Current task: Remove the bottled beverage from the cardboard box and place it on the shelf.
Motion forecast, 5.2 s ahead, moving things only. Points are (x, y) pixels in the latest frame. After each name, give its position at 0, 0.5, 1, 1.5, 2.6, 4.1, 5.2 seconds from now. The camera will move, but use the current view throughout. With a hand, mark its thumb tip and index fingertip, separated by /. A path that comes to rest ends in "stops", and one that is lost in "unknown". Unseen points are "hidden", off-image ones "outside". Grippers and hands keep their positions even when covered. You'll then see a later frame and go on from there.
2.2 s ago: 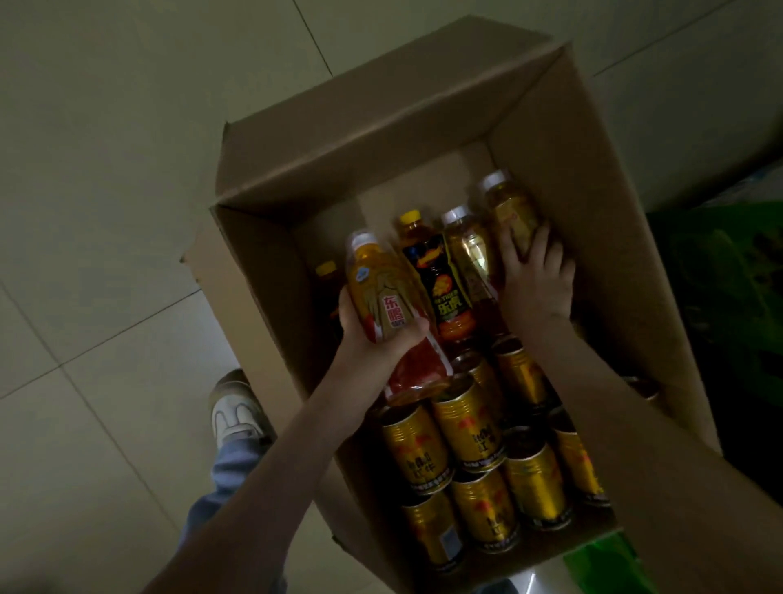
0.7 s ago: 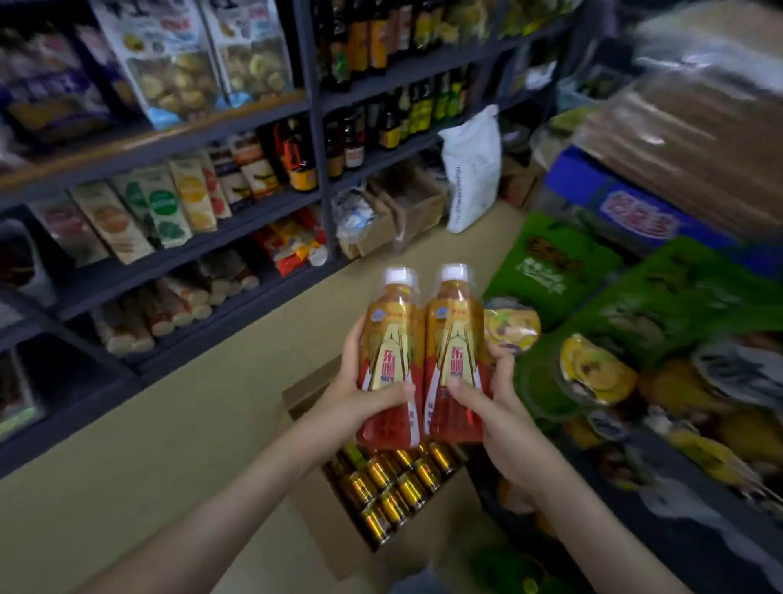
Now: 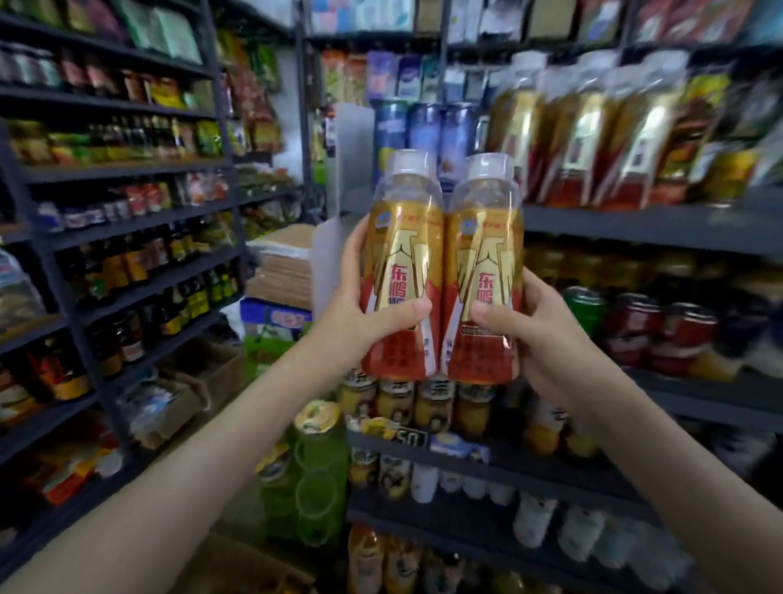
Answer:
gold and red drink bottle with white cap: (403, 269) outside (745, 59) (720, 75) outside (695, 115) hidden
gold and red drink bottle with white cap: (482, 269) outside (693, 146) (655, 148) (680, 141) stops
left hand: (431, 307)/(378, 216) (703, 160)/(603, 70) (661, 132)/(601, 47) (660, 126)/(585, 58) (722, 144)/(683, 54) (639, 190)/(653, 131) outside
right hand: (459, 319)/(466, 270) outside (669, 175)/(684, 145) (645, 172)/(659, 155) (748, 65)/(715, 66) (668, 173)/(719, 111) outside/(183, 593)

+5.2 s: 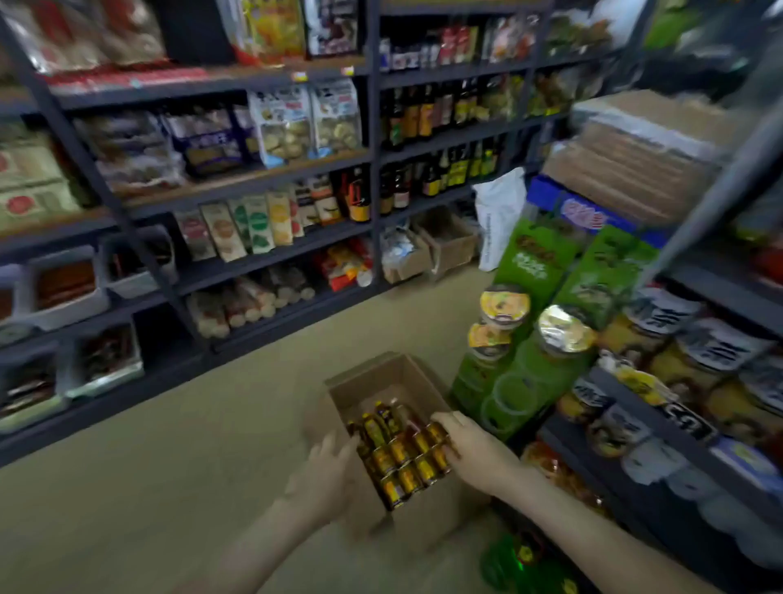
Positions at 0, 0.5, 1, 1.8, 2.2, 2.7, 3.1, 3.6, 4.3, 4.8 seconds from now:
gold and red drink bottle with white cap: (407, 419) (407, 419) (407, 419) (396, 384) (396, 293) (691, 320) hidden hidden hidden hidden
left hand: (352, 470)/(356, 431) (354, 411)/(352, 391) (369, 427)/(362, 414) (380, 402)/(376, 387) (396, 308)/(386, 283) (602, 318)/(627, 277) unknown
right hand: (443, 440)/(428, 409) (437, 410)/(429, 387) (416, 419)/(408, 398) (390, 390)/(401, 364) (386, 295)/(417, 269) (649, 350)/outside unknown

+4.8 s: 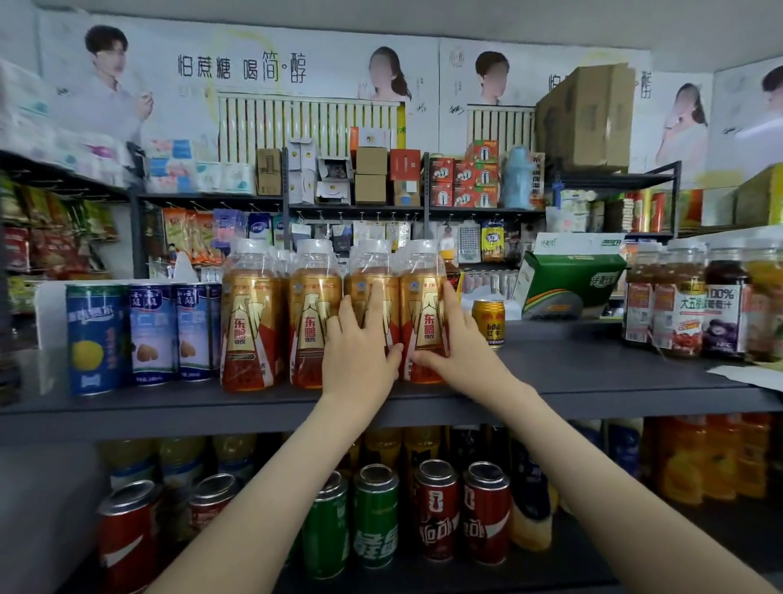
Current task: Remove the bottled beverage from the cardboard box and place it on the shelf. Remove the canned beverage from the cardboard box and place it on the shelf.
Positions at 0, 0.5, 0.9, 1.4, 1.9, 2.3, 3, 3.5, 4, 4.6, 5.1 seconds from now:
gold Red Bull can: outside outside outside outside outside outside outside outside outside (642, 326) (550, 332)
gold Red Bull can: outside outside outside outside outside outside outside outside outside (726, 354) (587, 327)
left hand: (401, 335)/(372, 275) (326, 562)/(301, 492) outside unknown
right hand: (410, 350)/(446, 277) (353, 551)/(348, 496) outside outside outside outside outside outside outside (708, 353)/(753, 307) (573, 327)/(596, 295)

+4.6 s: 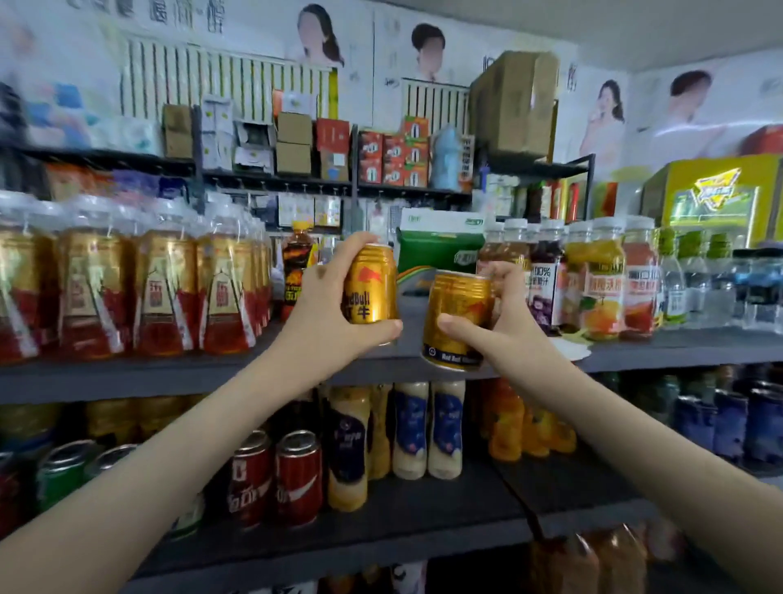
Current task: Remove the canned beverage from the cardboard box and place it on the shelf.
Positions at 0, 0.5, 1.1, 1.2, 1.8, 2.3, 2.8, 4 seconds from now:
gold Red Bull can: (369, 291) (354, 301) (357, 312) (355, 311) (329, 300) (384, 277) (420, 294) (423, 292)
gold Red Bull can: (458, 320) (410, 299) (416, 310) (411, 307) (382, 298) (386, 296) stops
left hand: (403, 320)/(379, 231) (382, 320)/(352, 261) (374, 313)/(360, 276) (372, 311)/(358, 271) (347, 299)/(327, 261) (402, 273)/(380, 255) (383, 301)/(393, 264) (397, 301)/(391, 283)
right hand: (437, 318)/(474, 275) (393, 298)/(418, 268) (405, 314)/(410, 283) (402, 310)/(408, 279) (367, 302)/(384, 274) (385, 292)/(382, 249) (412, 307)/(424, 271) (423, 316)/(418, 285)

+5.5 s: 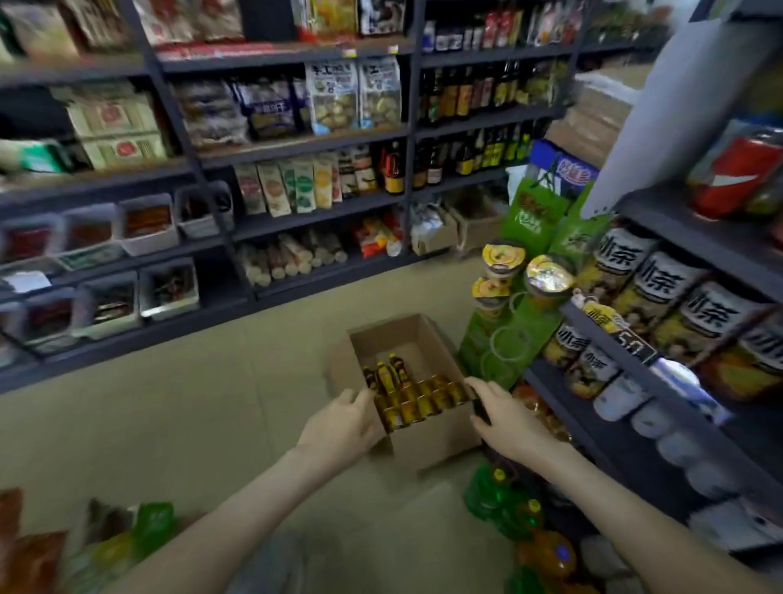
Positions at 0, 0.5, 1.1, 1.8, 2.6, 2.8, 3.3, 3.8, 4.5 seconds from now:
gold Red Bull can: hidden (441, 401) (441, 401) (439, 401) (425, 382) (415, 389) (392, 399) (401, 309) (611, 336)
gold Red Bull can: hidden (425, 408) (425, 408) (425, 408) (427, 406) (428, 405) (429, 404) (429, 306) (676, 339)
left hand: (379, 417)/(373, 389) (389, 366)/(391, 358) (396, 413)/(395, 395) (402, 433)/(402, 414) (430, 381)/(416, 372) (423, 387)/(410, 379) (400, 393)/(387, 391) (410, 302)/(405, 302) (637, 337)/(647, 323)
right hand: (471, 408)/(462, 372) (461, 381)/(456, 359) (431, 401)/(434, 388) (438, 411)/(424, 385) (429, 396)/(421, 366) (415, 397)/(413, 365) (421, 408)/(431, 401) (428, 297)/(432, 317) (665, 320)/(672, 336)

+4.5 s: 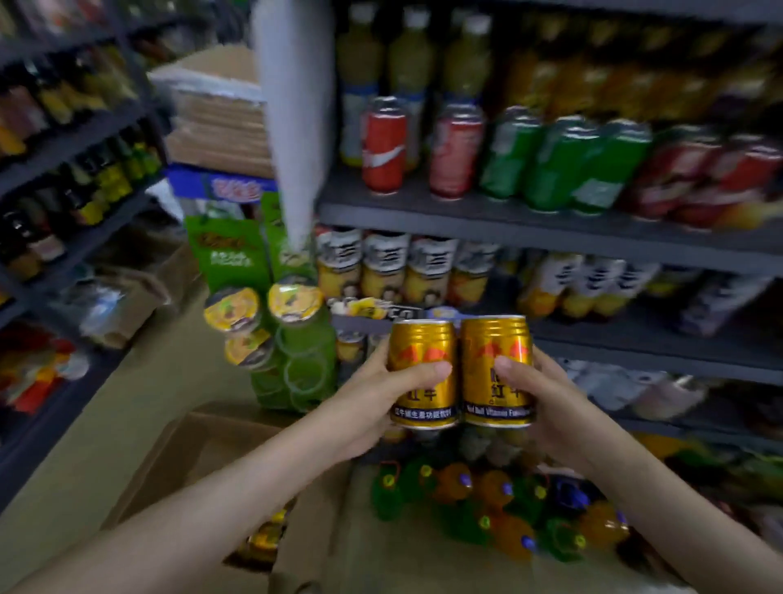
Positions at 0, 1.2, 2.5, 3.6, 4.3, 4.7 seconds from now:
gold Red Bull can: (423, 374) outside outside outside outside outside
gold Red Bull can: (497, 371) outside outside outside outside outside
left hand: (457, 377)/(436, 338) outside outside outside outside outside
right hand: (491, 375)/(464, 340) outside outside outside outside outside

